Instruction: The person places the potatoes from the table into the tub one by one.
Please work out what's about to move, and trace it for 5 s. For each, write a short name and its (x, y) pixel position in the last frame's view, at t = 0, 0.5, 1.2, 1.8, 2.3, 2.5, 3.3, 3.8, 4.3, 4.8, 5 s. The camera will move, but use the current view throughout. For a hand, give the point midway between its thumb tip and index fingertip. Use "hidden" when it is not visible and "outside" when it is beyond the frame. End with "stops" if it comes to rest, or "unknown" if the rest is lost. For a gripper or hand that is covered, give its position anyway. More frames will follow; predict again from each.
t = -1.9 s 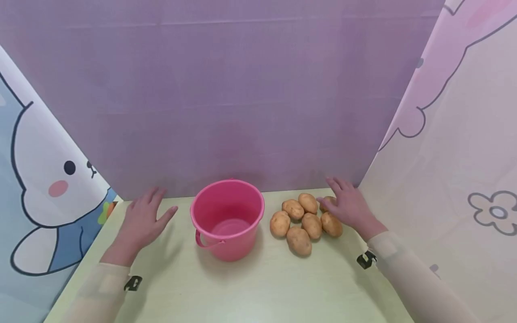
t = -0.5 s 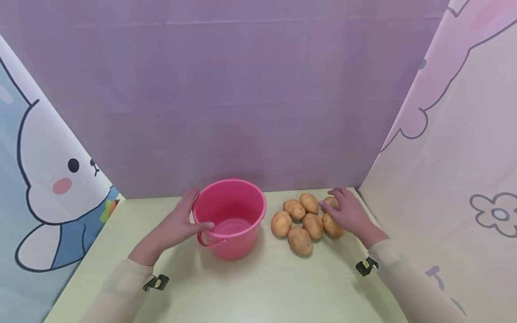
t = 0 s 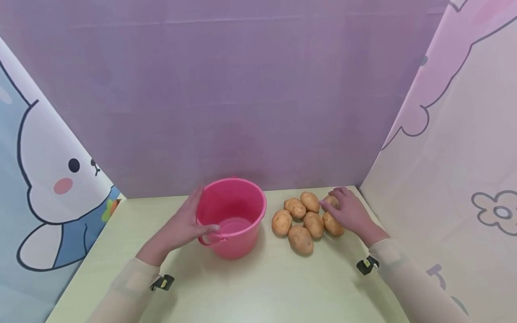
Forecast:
light yellow-brown potato: (334, 224) (334, 224) (334, 224) (334, 224) (333, 222) (333, 222) (332, 221) (333, 221) (333, 217) (333, 214) (331, 212)
right hand: (325, 199) (325, 201) (325, 211) (327, 216) (327, 218) (326, 219) (324, 219) (326, 218) (327, 215) (326, 213) (324, 210)

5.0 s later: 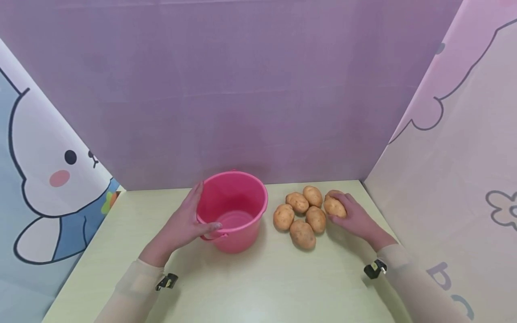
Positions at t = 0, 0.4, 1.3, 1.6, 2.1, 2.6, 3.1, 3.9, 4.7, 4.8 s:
light yellow-brown potato: (335, 208) (332, 205) (317, 194) (314, 192) (307, 187) (298, 184) (290, 181) (273, 181) (254, 181) (252, 181)
right hand: (328, 206) (324, 204) (310, 193) (306, 191) (299, 187) (289, 184) (280, 182) (262, 183) (243, 183) (242, 183)

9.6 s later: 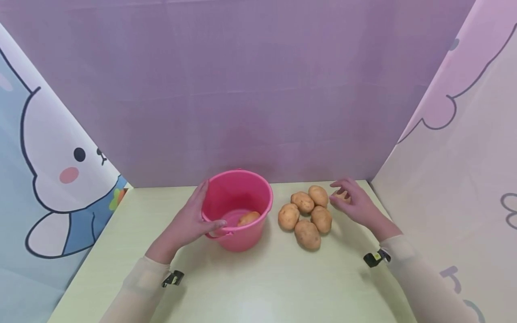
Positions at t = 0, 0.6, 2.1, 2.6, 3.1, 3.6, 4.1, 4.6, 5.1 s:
brown potato: (343, 196) (343, 196) (342, 199) (342, 199) (342, 198) (341, 197) (335, 193) (329, 190) (319, 187)
right hand: (329, 193) (340, 195) (338, 193) (336, 196) (335, 196) (335, 193) (329, 191) (322, 189) (312, 186)

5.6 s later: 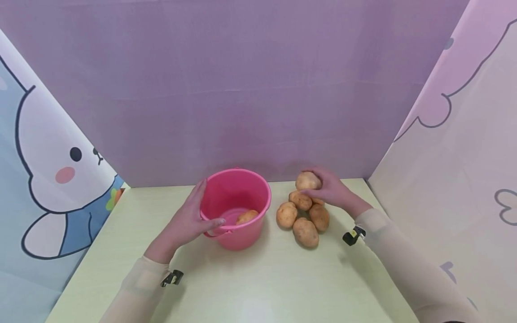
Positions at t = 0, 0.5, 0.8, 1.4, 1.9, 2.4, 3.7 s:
brown potato: (308, 182) (302, 179) (299, 178) (291, 176) (281, 173) (272, 171) (249, 177)
right hand: (300, 181) (294, 179) (290, 178) (282, 176) (271, 174) (262, 173) (239, 179)

